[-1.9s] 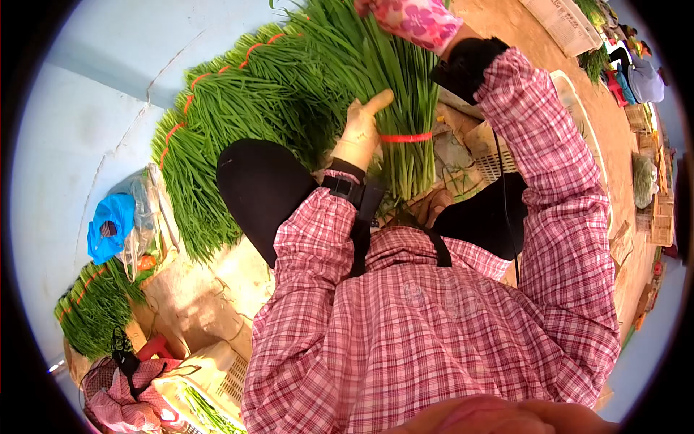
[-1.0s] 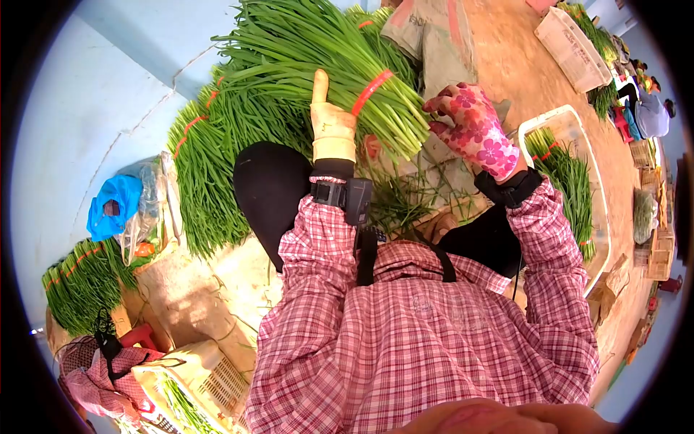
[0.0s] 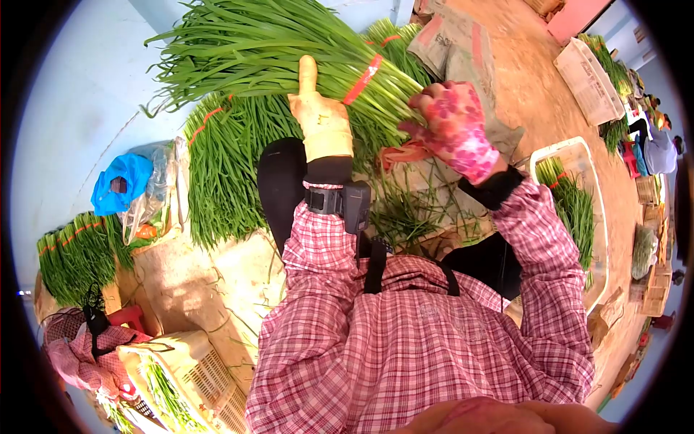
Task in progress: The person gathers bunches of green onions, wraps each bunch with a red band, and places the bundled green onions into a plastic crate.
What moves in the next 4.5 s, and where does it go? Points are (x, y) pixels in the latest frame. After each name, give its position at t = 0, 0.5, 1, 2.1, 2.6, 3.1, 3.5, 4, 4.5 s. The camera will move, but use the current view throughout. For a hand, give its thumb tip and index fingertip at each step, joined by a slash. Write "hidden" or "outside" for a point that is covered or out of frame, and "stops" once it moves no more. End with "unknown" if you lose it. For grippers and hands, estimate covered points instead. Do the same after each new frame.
bunch of green onions with red band: (320, 63) (334, 67) (453, 150) (416, 130) (407, 132) (437, 152) (451, 178) (444, 154) (435, 155)
left hand: (295, 71)/(297, 63) (305, 79)/(331, 70) (424, 99)/(456, 117) (443, 114)/(428, 75) (418, 115)/(407, 81) (449, 136)/(444, 99) (456, 147)/(454, 120) (456, 144)/(448, 115) (448, 151)/(438, 104)
right hand: (409, 117)/(418, 107) (466, 137)/(461, 90) (476, 168)/(462, 102) (423, 48)/(416, 26) (589, 142)/(547, 135) (486, 94)/(482, 80) (482, 104)/(482, 99) (569, 104)/(562, 90) (480, 111)/(475, 97)

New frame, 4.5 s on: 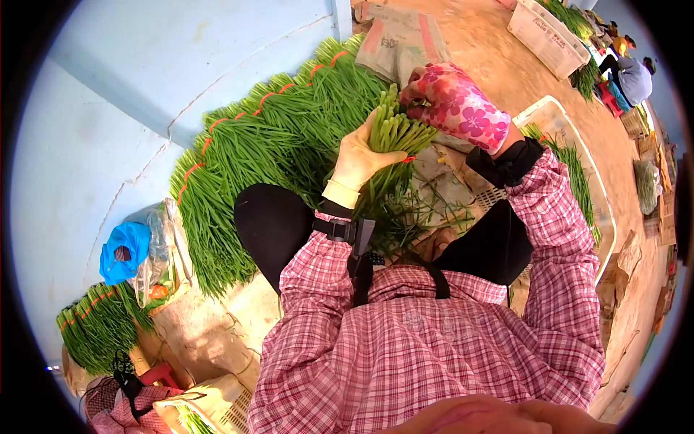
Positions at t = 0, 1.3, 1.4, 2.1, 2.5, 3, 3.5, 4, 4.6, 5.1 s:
bunch of green onions with red band: (390, 163) (394, 178) (396, 182) (399, 186) (399, 187) (386, 178) (390, 185) (386, 179) stops
single long green onion leaf: hidden hidden hidden hidden hidden hidden hidden (466, 124) (446, 235) (446, 235)
left hand: (402, 156)/(383, 112) (406, 170)/(397, 127) (406, 174)/(398, 129) (408, 183)/(405, 134) (408, 183)/(407, 135) (394, 167)/(393, 133) (405, 175)/(399, 127) (395, 168)/(389, 125) stops
right hand: (414, 110)/(407, 98) (420, 115)/(411, 107) (423, 123)/(416, 115) (427, 127)/(423, 123) (432, 118)/(432, 120) (581, 175)/(557, 168) (424, 129)/(416, 124) (580, 118)/(566, 114) (408, 113)/(405, 101) (418, 120)/(415, 113)

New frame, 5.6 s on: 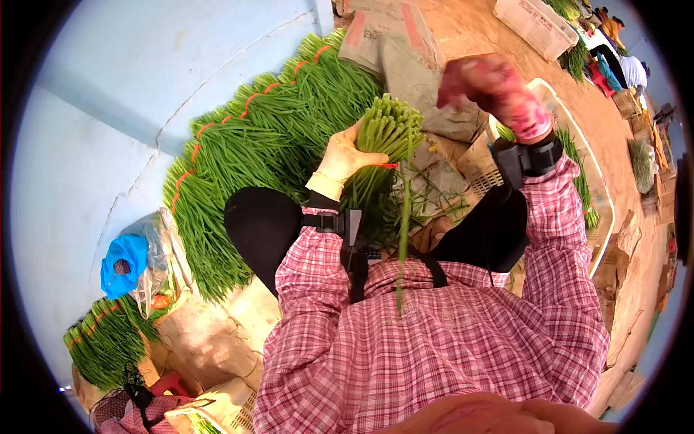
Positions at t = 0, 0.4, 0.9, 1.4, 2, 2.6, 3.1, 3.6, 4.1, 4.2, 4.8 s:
left hand: (385, 158)/(378, 120) (395, 160)/(388, 115) (385, 160)/(378, 117) (393, 158)/(382, 116) (390, 154)/(379, 113) (373, 145)/(365, 115) (382, 151)/(369, 109) (385, 151)/(380, 119) (386, 155)/(379, 117) stops
right hand: (456, 84)/(443, 91) (402, 111)/(394, 105) (462, 80)/(453, 84) (409, 105)/(401, 97) (400, 99)/(388, 80) (422, 102)/(413, 80) (396, 105)/(393, 95) (416, 88)/(406, 80) (402, 95)/(398, 92) (421, 87)/(411, 81) (401, 106)/(396, 93)

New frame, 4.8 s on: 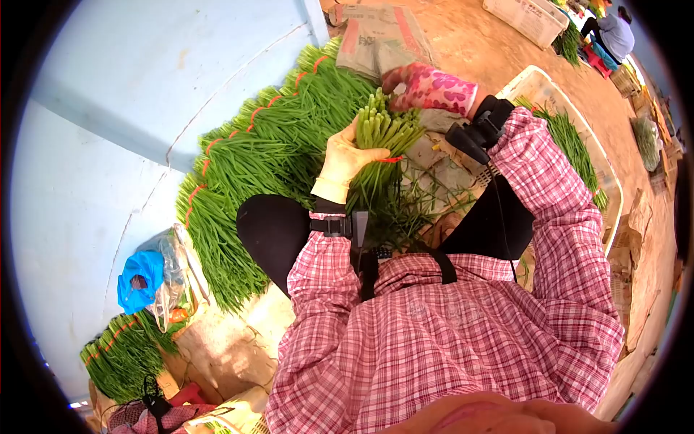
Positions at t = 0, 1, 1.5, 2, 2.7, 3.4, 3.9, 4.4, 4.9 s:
bunch of green onions with red band: (381, 166) (378, 168) (376, 170) (375, 161) (353, 149) (355, 148) (355, 152) stops
left hand: (387, 153)/(375, 116) (379, 153)/(372, 119) (368, 148)/(360, 121) (359, 130)/(350, 107) (330, 112)/(307, 102) (331, 110)/(307, 104) (337, 112)/(308, 98) (349, 118)/(324, 100) (347, 117)/(323, 100)
right hand: (395, 106)/(389, 94) (397, 78)/(389, 69) (429, 24)/(420, 28) (398, 120)/(393, 93) (365, 134)/(371, 128) (363, 136)/(367, 127) (365, 145)/(376, 133) (369, 104)/(376, 112) (371, 107)/(375, 112)

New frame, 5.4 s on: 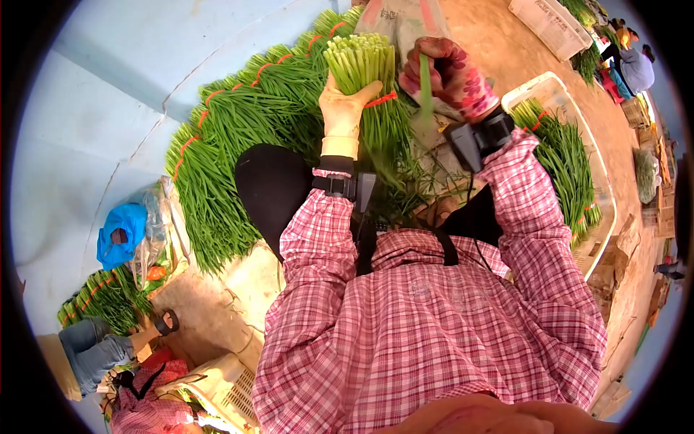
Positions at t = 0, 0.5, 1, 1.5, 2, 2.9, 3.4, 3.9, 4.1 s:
bunch of green onions with red band: (380, 119) (377, 121) (383, 119) (379, 118) (367, 115) (351, 121) (342, 123) (405, 97) (411, 92)
left hand: (377, 84)/(358, 62) (376, 83)/(354, 64) (384, 80)/(362, 60) (371, 82)/(347, 64) (347, 72)/(312, 70) (339, 85)/(297, 71) (318, 91)/(288, 85) (397, 51)/(366, 35) (403, 46)/(367, 31)
right hand: (420, 42)/(432, 70) (410, 60)/(410, 77) (391, 85)/(399, 83) (448, 57)/(437, 68) (431, 131)/(426, 139) (361, 100)/(363, 98) (370, 128)/(370, 121) (424, 75)/(428, 75) (428, 83)/(429, 81)

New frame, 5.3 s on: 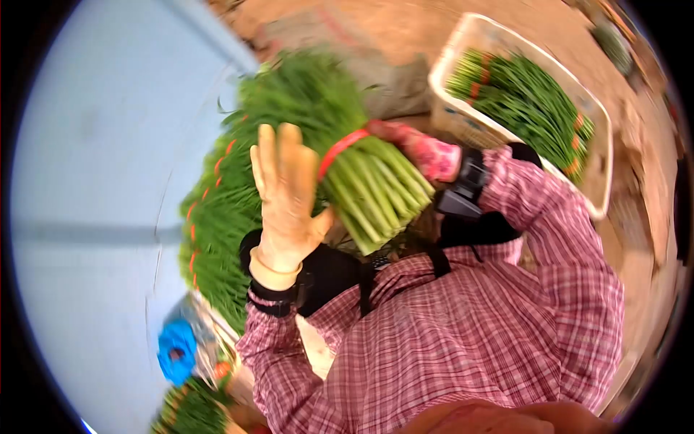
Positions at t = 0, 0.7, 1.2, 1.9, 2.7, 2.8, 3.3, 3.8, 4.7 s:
bunch of green onions with red band: (334, 136) (313, 140) (336, 135) (375, 89) (468, 38) (496, 57) (540, 167) (533, 169) (486, 97)
left hand: (328, 195)/(315, 143) (319, 144)/(314, 141) (316, 131)/(322, 121) (343, 128)/(341, 111) (435, 23)/(440, 34) (480, 46)/(482, 57) (492, 124)/(495, 116) (397, 101)/(402, 95) (239, 138)/(245, 128)
right hand: (363, 125)/(343, 157) (359, 161)/(349, 143) (349, 119)/(343, 118) (400, 101)/(387, 127) (501, 77)/(488, 57) (527, 85)/(517, 72) (574, 195)/(572, 176) (576, 201)/(578, 182) (450, 45)/(447, 44)

